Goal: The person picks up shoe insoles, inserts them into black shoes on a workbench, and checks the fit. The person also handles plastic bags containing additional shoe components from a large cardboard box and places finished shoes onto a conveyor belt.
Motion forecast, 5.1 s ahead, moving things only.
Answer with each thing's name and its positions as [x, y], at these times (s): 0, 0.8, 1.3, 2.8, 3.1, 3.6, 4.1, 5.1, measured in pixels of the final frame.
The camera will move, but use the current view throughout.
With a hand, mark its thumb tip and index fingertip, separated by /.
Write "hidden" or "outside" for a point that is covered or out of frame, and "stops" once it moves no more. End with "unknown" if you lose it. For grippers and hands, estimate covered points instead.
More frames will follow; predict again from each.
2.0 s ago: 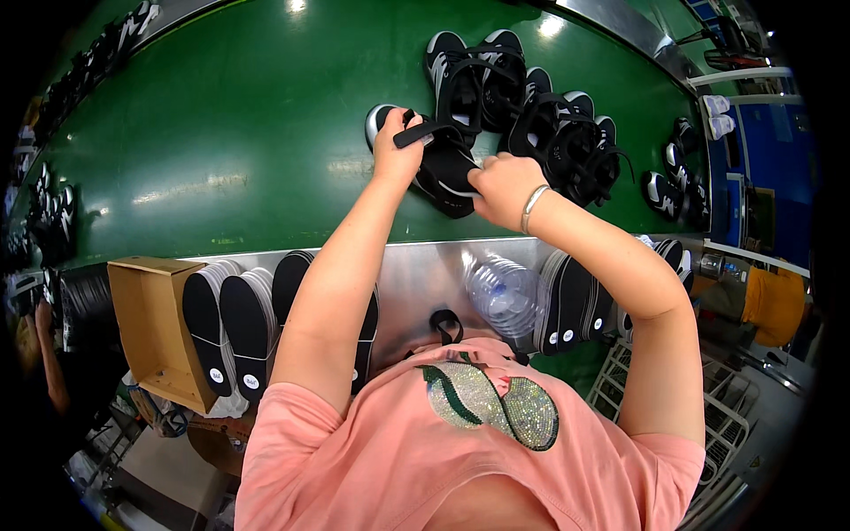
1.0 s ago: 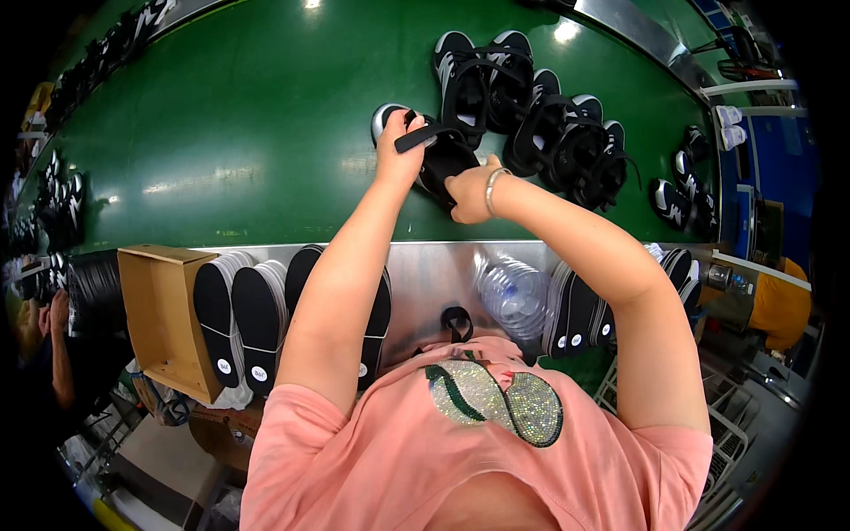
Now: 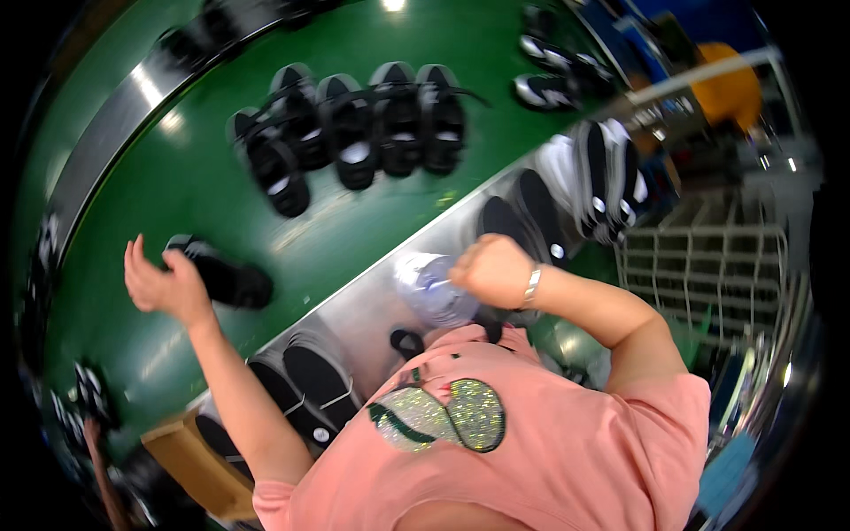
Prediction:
black and grey sneaker: [270, 162] [293, 207] [325, 224] [314, 228] [315, 232] [294, 235] [236, 247] [236, 247]
black and grey sneaker: [300, 117] [300, 117] [300, 117] [300, 117] [300, 117] [300, 117] [270, 114] [345, 147]
black insole: hidden [632, 171] [395, 227] [341, 223] [357, 241] [311, 237] [289, 242] [247, 251]
black insole: hidden hidden hidden hidden hidden hidden [520, 216] [516, 238]
left hand: [175, 247]/[153, 230] [298, 214]/[268, 184] [307, 201]/[305, 207] [294, 211]/[294, 216] [300, 213]/[300, 216] [252, 229]/[243, 216] [309, 164]/[284, 155] [353, 131]/[343, 121]
right hand: [470, 282]/[471, 279] [627, 173]/[636, 184] [385, 222]/[397, 231] [375, 250]/[372, 239] [317, 228]/[327, 231] [371, 221]/[378, 227] [494, 254]/[493, 245] [507, 256]/[527, 229]

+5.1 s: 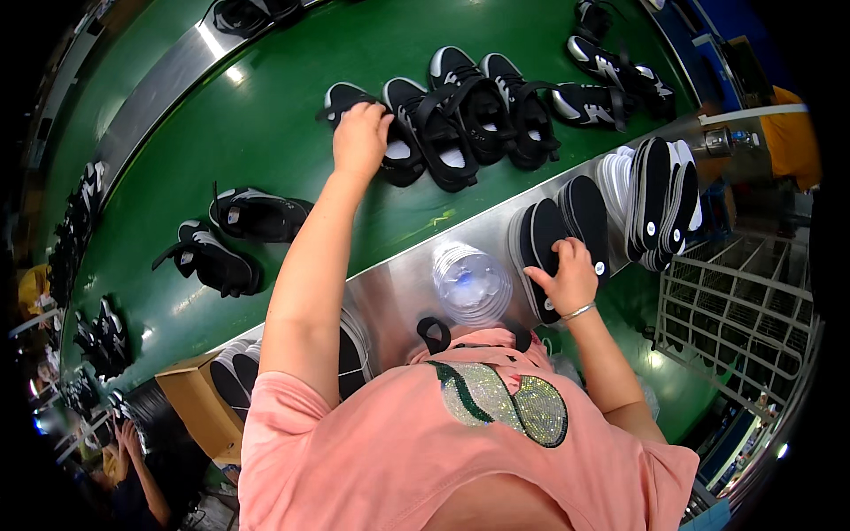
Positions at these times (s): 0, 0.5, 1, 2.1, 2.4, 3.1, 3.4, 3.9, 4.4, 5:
black and grey sneaker: [376, 134] [380, 158] [377, 169] [366, 177] [372, 182] [307, 189] stops
black and grey sneaker: [430, 134] [430, 134] [430, 134] [430, 134] [430, 134] [430, 134] [425, 141] [424, 161] [415, 157] [415, 160]
black insole: [545, 252] [469, 187] [396, 179] [387, 175] [394, 195] [315, 202] stops
black insole: hidden hidden hidden hidden hidden [611, 218] [612, 197] [590, 191] [438, 174] [438, 170]
left hand: [388, 118]/[379, 106] [369, 124]/[367, 121] [366, 143]/[367, 142] [356, 145]/[354, 155] [355, 147]/[354, 156] [274, 155]/[265, 132] [420, 147]/[400, 91] [415, 135]/[392, 132] [408, 134]/[401, 146] [407, 136]/[400, 150]
right hand: [532, 270]/[558, 245] [491, 217]/[496, 211] [414, 211]/[421, 191] [408, 207]/[409, 202] [373, 185]/[378, 187] [519, 282]/[512, 274] [586, 212]/[592, 203] [586, 198]/[590, 197] [460, 198]/[459, 178] [445, 187]/[443, 184]

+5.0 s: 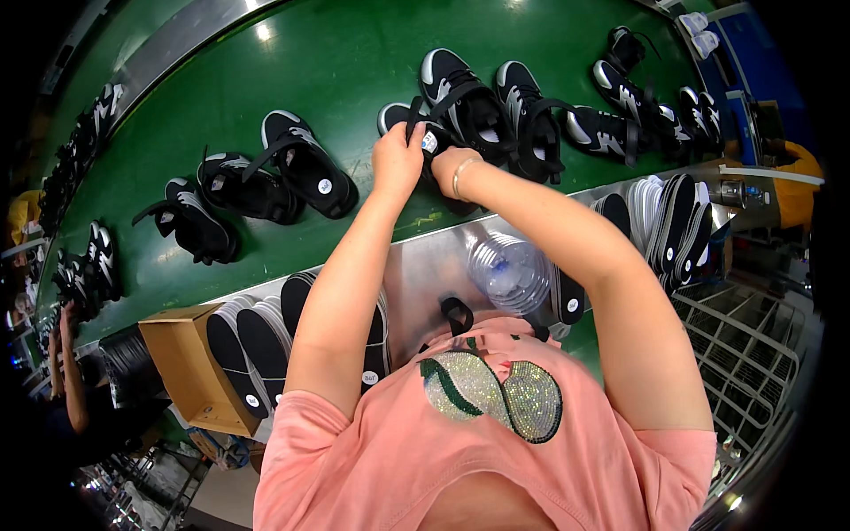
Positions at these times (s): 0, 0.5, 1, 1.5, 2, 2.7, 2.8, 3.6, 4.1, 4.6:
black and grey sneaker: [428, 150] [432, 152] [436, 158] [369, 147] stops
black and grey sneaker: [467, 104] [467, 104] [467, 104] [467, 104] [477, 117] [468, 131] [478, 139] [512, 146] [498, 135] [499, 138]
black insole: [448, 164] [448, 161] [455, 189] [407, 178] [361, 168] stops
black insole: hidden hidden hidden [596, 237] [587, 246] [541, 162] [593, 187] [636, 225] stops
black insole: hidden hidden hidden hidden hidden hidden [698, 216] [694, 171] [516, 148] [519, 157]
left hand: [423, 124]/[413, 137] [421, 125]/[410, 138] [427, 126]/[419, 135] [425, 119]/[417, 101] [484, 104]/[475, 93] [464, 102]/[455, 106] [464, 105]/[453, 109] [501, 119]/[490, 117] [493, 113]/[484, 116] [489, 120]/[485, 117]
right hand: [452, 182]/[450, 179] [461, 197]/[461, 195] [430, 151]/[431, 160] [551, 278]/[547, 273] [572, 267]/[599, 251] [542, 195]/[549, 189] [579, 220]/[590, 212] [680, 199]/[687, 196] [513, 173]/[516, 160] [507, 169]/[504, 167]

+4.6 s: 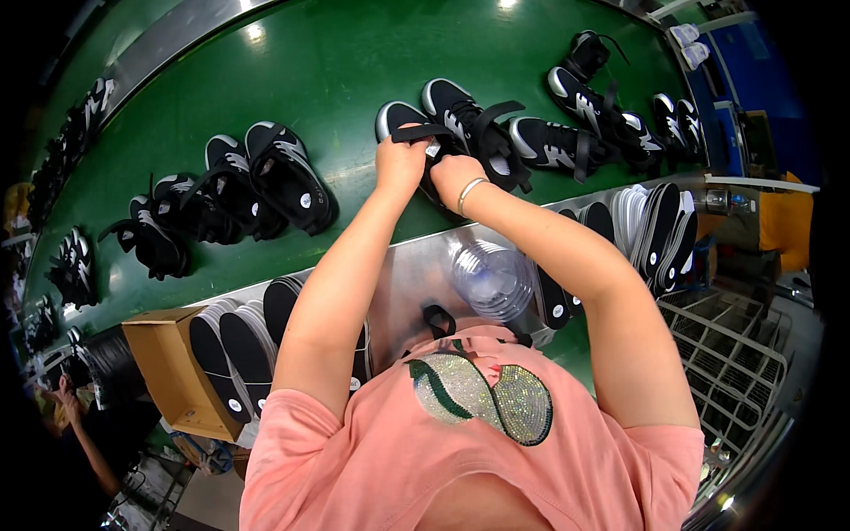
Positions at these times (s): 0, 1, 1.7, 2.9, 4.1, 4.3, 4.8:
black and grey sneaker: [428, 154] [431, 163] [378, 155] stops
black and grey sneaker: [474, 133] [474, 133] [474, 133] [474, 153] [467, 149] stops
black insole: [448, 173] [453, 192] [385, 172] stops
black insole: hidden hidden hidden [634, 202] [488, 158] stops
left hand: [428, 133]/[425, 129] [425, 127]/[425, 136] [368, 123]/[362, 94] [470, 128]/[459, 122] [465, 133]/[456, 129] stops
right hand: [449, 183]/[447, 180] [435, 174]/[436, 181] [544, 284]/[543, 279] [635, 200]/[624, 211] [495, 183]/[492, 180] [485, 181]/[483, 179] [497, 195]/[495, 189]

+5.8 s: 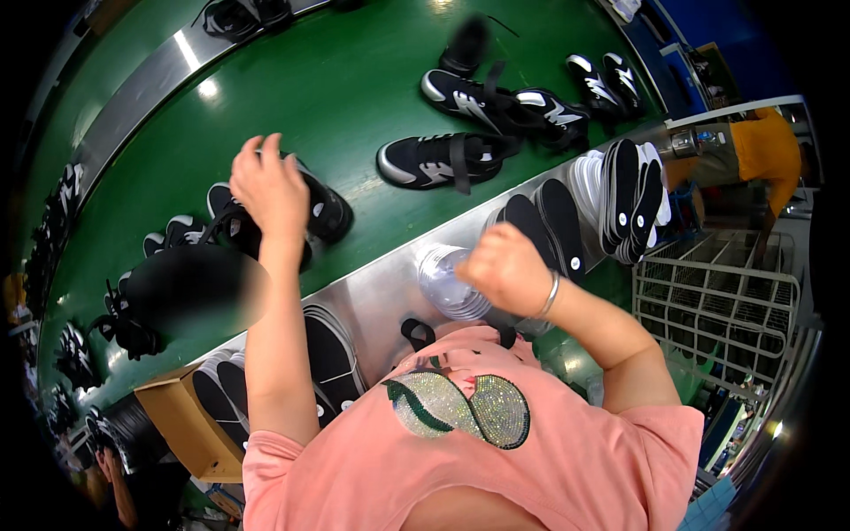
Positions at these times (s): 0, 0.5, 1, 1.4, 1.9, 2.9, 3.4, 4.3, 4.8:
black and grey sneaker: [440, 161] [431, 159] [401, 165] [410, 168] [406, 172] [403, 176] [396, 177] [399, 181] [349, 169]
black and grey sneaker: [467, 101] [479, 105] [446, 134] stops
black insole: [619, 190] [619, 190] [619, 190] [628, 174] [442, 183] [430, 181] [428, 186] [425, 194] [361, 179]
left hand: [286, 157]/[277, 138] [466, 195]/[464, 167] [420, 181]/[384, 146] [413, 134]/[398, 133] [404, 133]/[399, 139] [391, 133]/[390, 145] [385, 138]/[384, 149] [387, 140]/[386, 152] [304, 131]/[305, 126]
right hand: [472, 280]/[465, 272] [528, 150]/[528, 145] [488, 181]/[491, 168] [613, 181]/[631, 179] [477, 207]/[475, 202] [470, 205]/[466, 198] [432, 201]/[430, 200] [400, 169]/[404, 179] [519, 259]/[506, 251]

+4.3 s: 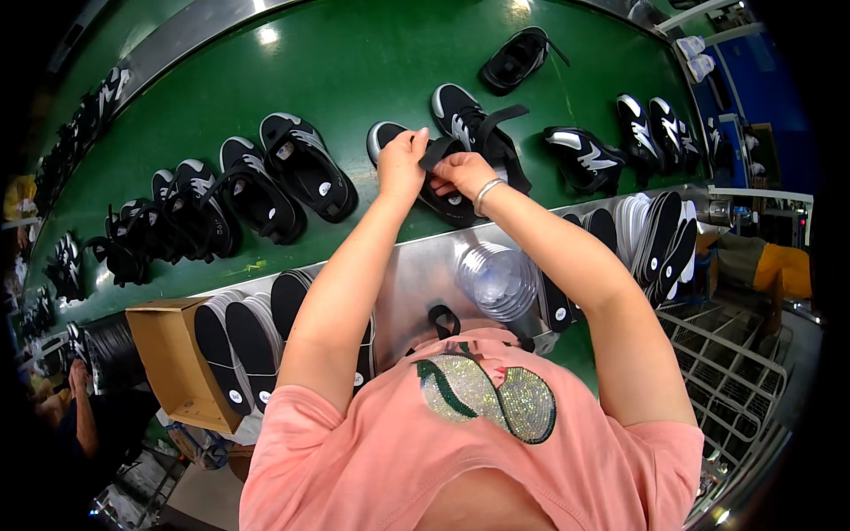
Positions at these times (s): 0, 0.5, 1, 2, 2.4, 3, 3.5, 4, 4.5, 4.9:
black and grey sneaker: [425, 174] [369, 151] [298, 167] stops
black and grey sneaker: [477, 133] [477, 133] [485, 149] [470, 148] [470, 150] [468, 148] [475, 158] [471, 157] [456, 123] [456, 123]
black and grey sneaker: [584, 158] [584, 158] [584, 158] [584, 158] [584, 158] [584, 158] [584, 158] [584, 158] [584, 158] [599, 116]
black insole: [448, 194] [388, 163] [311, 180] [311, 180] [311, 180] [311, 180] [311, 180] [311, 180] hidden hidden
black insole: hidden [692, 249] [690, 249] [491, 170] [492, 166] [490, 169] [489, 171] [490, 166] [487, 143] [487, 143]
left hand: [423, 130]/[420, 142] [341, 101]/[344, 96] [491, 157]/[487, 106] [467, 133]/[457, 132] [470, 133]/[459, 132] [466, 133]/[458, 134] [464, 133]/[457, 134] [438, 123]/[435, 110] [477, 84]/[489, 52] [519, 99]/[507, 83]
right hand: [429, 163]/[431, 173] [525, 283]/[513, 272] [680, 228]/[687, 237] [492, 196]/[492, 180] [496, 197]/[493, 192] [481, 191]/[479, 185] [500, 220]/[497, 202] [518, 197]/[513, 203] [591, 216]/[583, 200] [627, 152]/[622, 132]

